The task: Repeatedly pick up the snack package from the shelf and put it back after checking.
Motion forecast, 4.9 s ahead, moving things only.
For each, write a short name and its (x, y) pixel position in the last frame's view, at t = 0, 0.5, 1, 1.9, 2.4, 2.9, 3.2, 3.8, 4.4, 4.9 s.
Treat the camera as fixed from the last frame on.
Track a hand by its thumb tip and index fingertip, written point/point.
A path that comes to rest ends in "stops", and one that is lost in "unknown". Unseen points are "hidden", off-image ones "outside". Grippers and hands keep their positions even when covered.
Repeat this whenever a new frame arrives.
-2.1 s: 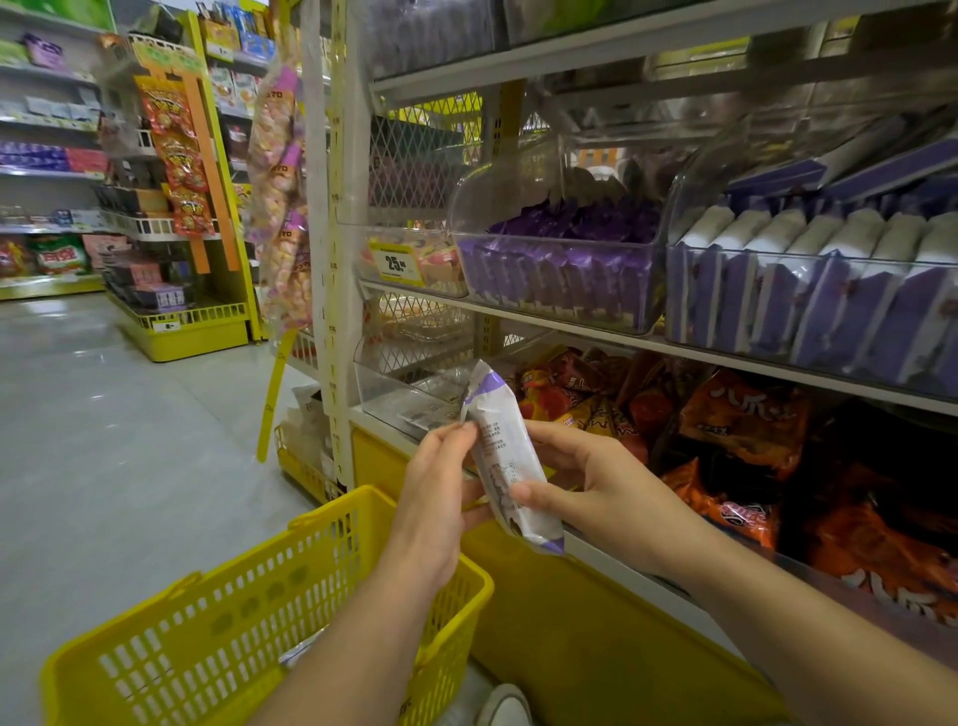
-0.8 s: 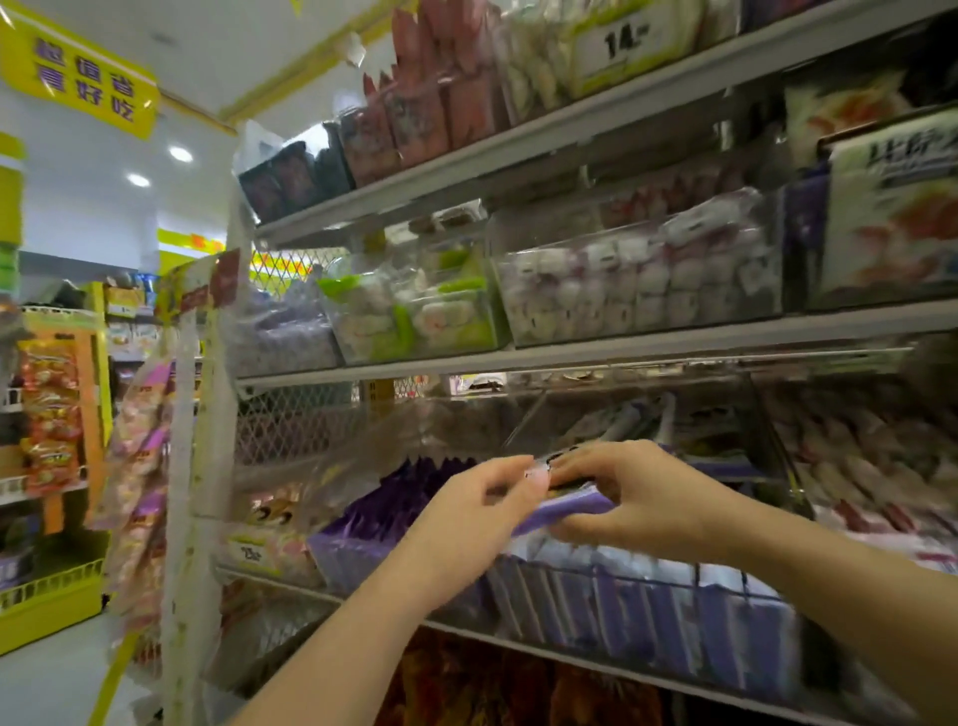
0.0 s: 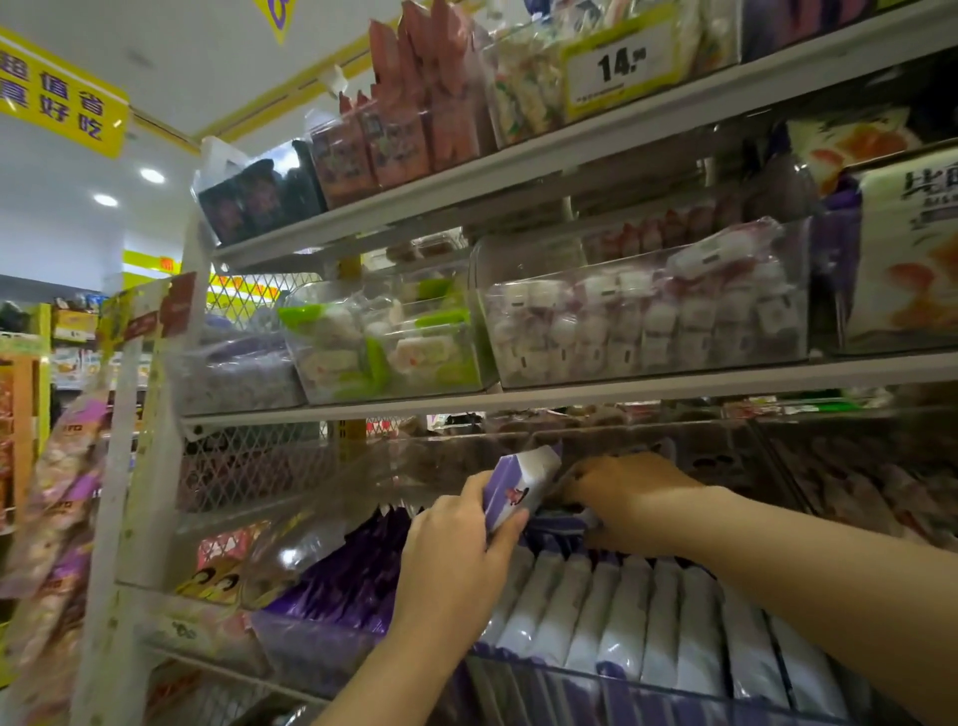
white and purple seaweed roll packet: (518, 485) (547, 486) (571, 506) (564, 584) (536, 554) (540, 484) (522, 481) (524, 487) (512, 524) (512, 524)
white and purple seaweed roll packet: (576, 501) (606, 478) (626, 490) (487, 611) (465, 568) (433, 532) (438, 524) (448, 526) outside outside
left hand: (523, 498)/(507, 466) (535, 503)/(536, 451) (567, 524)/(570, 470) (479, 654)/(447, 584) (446, 598)/(417, 542) (416, 547)/(389, 493) (417, 538)/(392, 487) (428, 543)/(402, 492) outside outside
right hand: (577, 530)/(558, 492) (635, 469)/(622, 469) (639, 487)/(632, 479) outside/(506, 605) (516, 614)/(500, 568) (538, 485)/(526, 454) (519, 495)/(520, 437) (513, 482)/(518, 427) outside outside

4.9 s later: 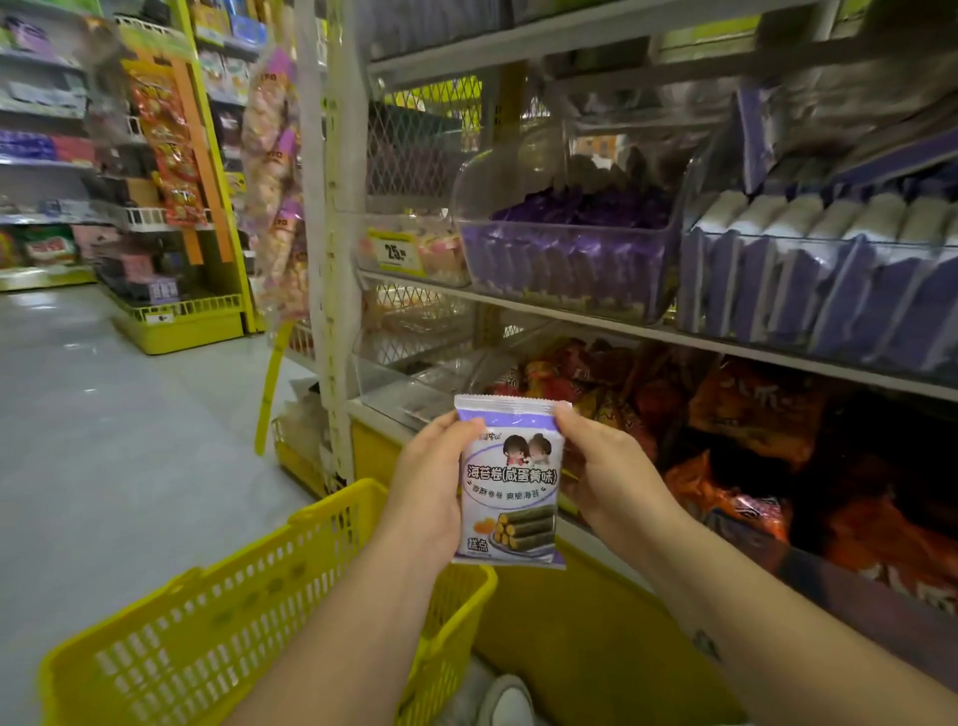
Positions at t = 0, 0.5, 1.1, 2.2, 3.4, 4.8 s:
white and purple seaweed roll packet: (510, 481) (526, 452) (554, 412) (516, 434) (534, 436) (536, 438)
left hand: (485, 424)/(494, 420) (488, 418)/(505, 417) (534, 479)/(515, 380) (484, 431)/(470, 373) (514, 455)/(501, 383) (524, 463)/(501, 372)
right hand: (550, 402)/(514, 424) (546, 463)/(522, 471) (565, 414)/(536, 426) (527, 428)/(525, 329) (539, 450)/(529, 400) (558, 448)/(530, 405)

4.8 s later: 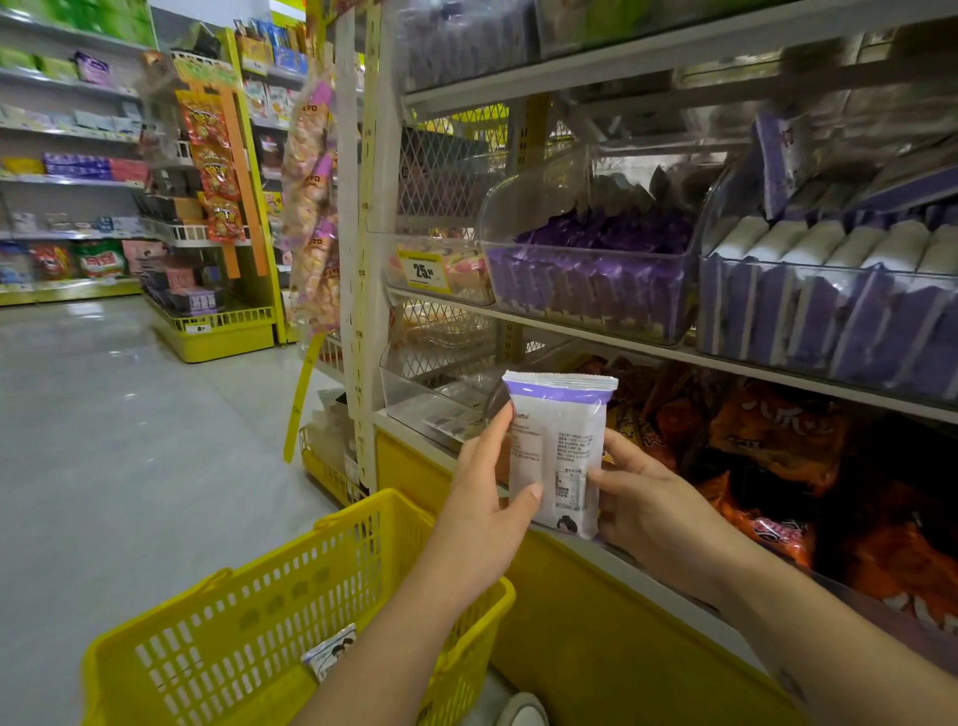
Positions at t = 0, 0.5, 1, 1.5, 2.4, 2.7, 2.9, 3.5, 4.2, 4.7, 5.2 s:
white and purple seaweed roll packet: (555, 454) (578, 461) (549, 415) (747, 233) (799, 164) (795, 168) (807, 161) stops
white and purple seaweed roll packet: (907, 180) (907, 180) (907, 180) (907, 180) (907, 180) (907, 180) (900, 185) (880, 202) (765, 272) (597, 491) (578, 533)
left hand: (543, 477)/(522, 389) (598, 507)/(549, 398) (599, 453)/(565, 395) (707, 238)/(756, 263) (731, 200)/(753, 177) (730, 202)/(752, 182) (729, 202)/(756, 182) (739, 208)/(768, 184) (755, 192)/(767, 206) (588, 471)/(576, 437) (544, 446)/(572, 460)
right hand: (576, 464)/(550, 421) (608, 440)/(565, 446) (582, 428)/(548, 402) (757, 290)/(769, 223) (783, 171)/(801, 121) (782, 157)/(802, 93) (790, 169)/(829, 76) (886, 172)/(890, 162) (806, 342)/(804, 256) (643, 430)/(609, 440) (636, 452)/(585, 466)

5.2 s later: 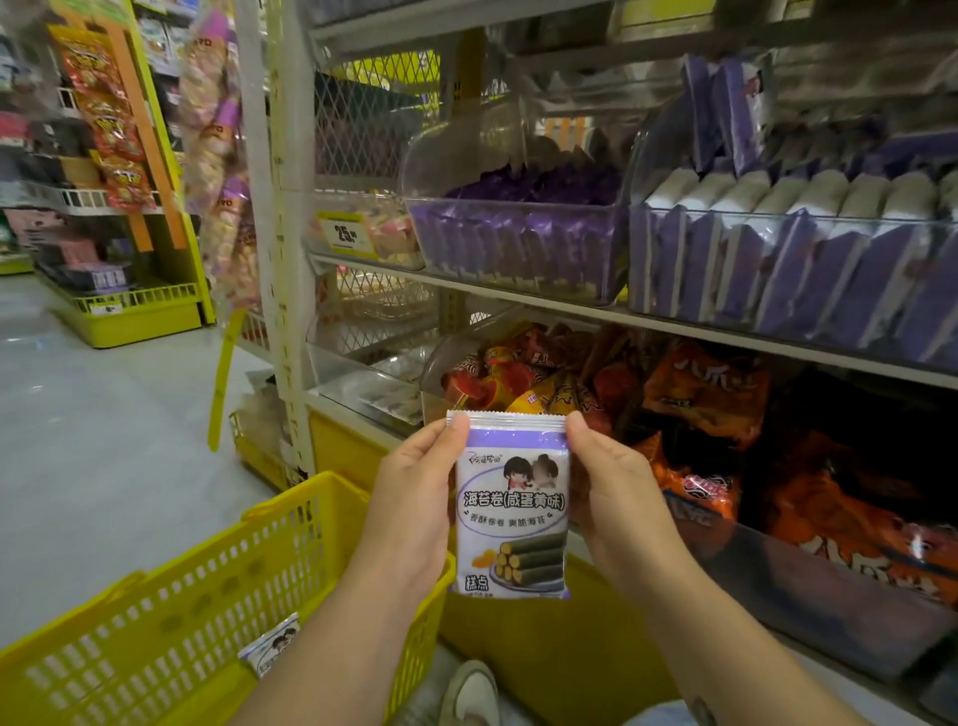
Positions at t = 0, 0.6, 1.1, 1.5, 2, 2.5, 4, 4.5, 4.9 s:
white and purple seaweed roll packet: (512, 504) (509, 458) (493, 428) (455, 448) (487, 444) (447, 416) (484, 443) (480, 466) (505, 394)
left hand: (470, 416)/(500, 429) (462, 452)/(492, 445) (463, 443)/(458, 398) (464, 428)/(479, 405) (455, 433)/(440, 376) (418, 418)/(418, 368) (466, 462)/(464, 391) (439, 428)/(447, 439) (547, 358)/(526, 339)
right hand: (565, 416)/(515, 435) (546, 447)/(503, 477) (522, 431)/(497, 441) (492, 457)/(459, 421) (499, 478)/(511, 361) (495, 500)/(490, 389) (476, 450)/(479, 407) (474, 485)/(469, 446) (529, 375)/(483, 347)

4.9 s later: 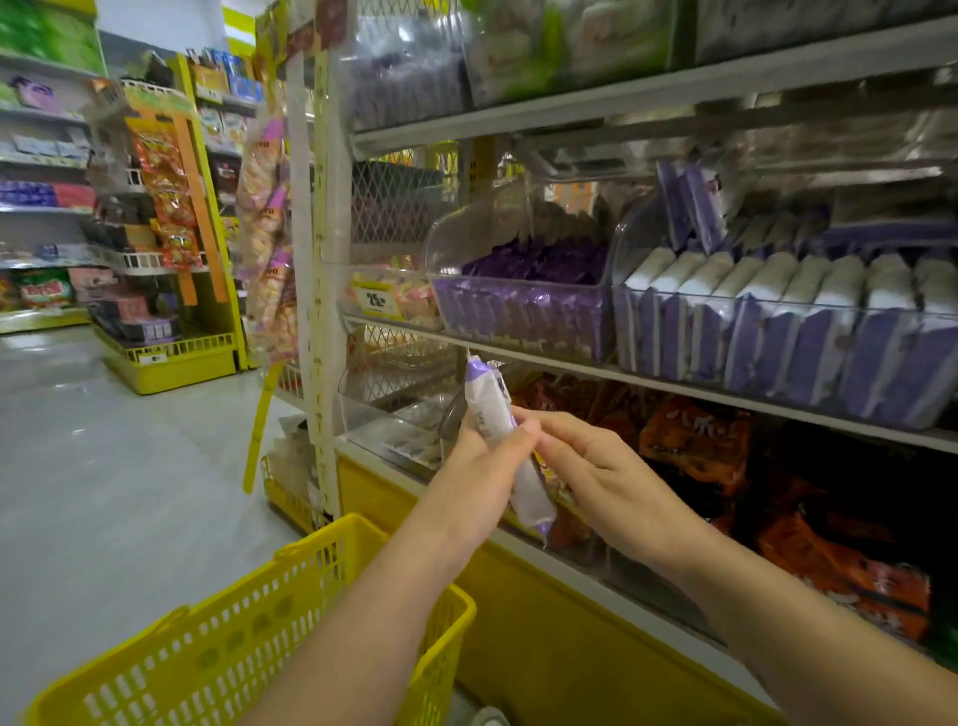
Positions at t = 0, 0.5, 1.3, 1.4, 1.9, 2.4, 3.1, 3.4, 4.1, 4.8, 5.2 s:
white and purple seaweed roll packet: (509, 446) (676, 273) (742, 197) (733, 200) (750, 200) stops
white and purple seaweed roll packet: (883, 233) (883, 233) (883, 233) (883, 233) (883, 233) (861, 175) (596, 346) (533, 501) (519, 546) (503, 540) (497, 531)
left hand: (541, 418)/(527, 399) (675, 252)/(659, 231) (645, 272)/(656, 256) (646, 272)/(657, 258) (645, 272)/(659, 261) (648, 270)/(664, 261) (585, 325)/(603, 317) (533, 505)/(535, 471) (505, 489)/(514, 482) (458, 466)/(490, 474) (444, 460)/(479, 469)
right hand: (527, 432)/(489, 409) (687, 320)/(682, 217) (716, 206)/(746, 145) (711, 219)/(733, 159) (751, 239)/(746, 180) (847, 212)/(829, 193) (625, 424)/(587, 346) (547, 464)/(545, 446) (542, 488)/(512, 488) (539, 453)/(506, 468) (513, 532)/(491, 539)

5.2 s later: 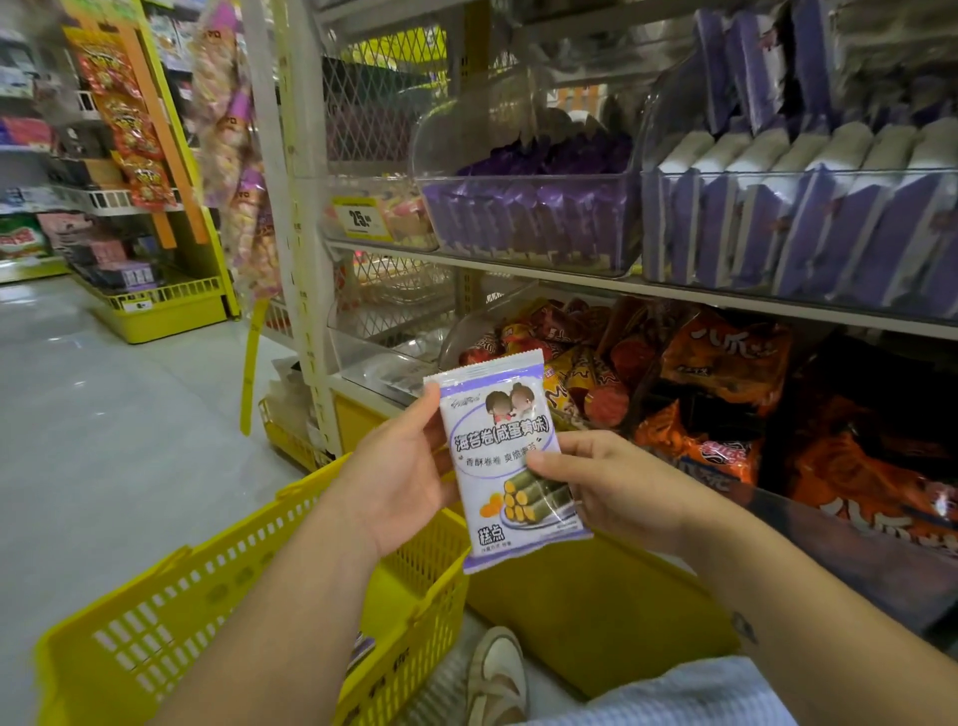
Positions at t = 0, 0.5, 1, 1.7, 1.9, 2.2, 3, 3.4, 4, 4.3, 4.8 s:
white and purple seaweed roll packet: (507, 461) (509, 430) (469, 447) (491, 420) (461, 405) (473, 421) (493, 419) (510, 423) (499, 433) (494, 449) (542, 360)
left hand: (444, 385)/(485, 396) (481, 440)/(497, 424) (486, 409)/(502, 397) (454, 406)/(467, 361) (432, 401)/(441, 363) (447, 404)/(456, 385) (459, 406)/(477, 384) (520, 459)/(494, 384) (483, 429)/(481, 395) (465, 406)/(462, 424) (528, 342)/(537, 313)
right hand: (526, 461)/(500, 471) (522, 417)/(491, 422) (497, 440)/(476, 401) (500, 438)/(507, 325) (521, 437)/(503, 377) (546, 437)/(517, 394) (516, 403)/(479, 380) (519, 393)/(498, 373) (508, 419)/(484, 375) (500, 435)/(475, 391) (540, 361)/(532, 290)

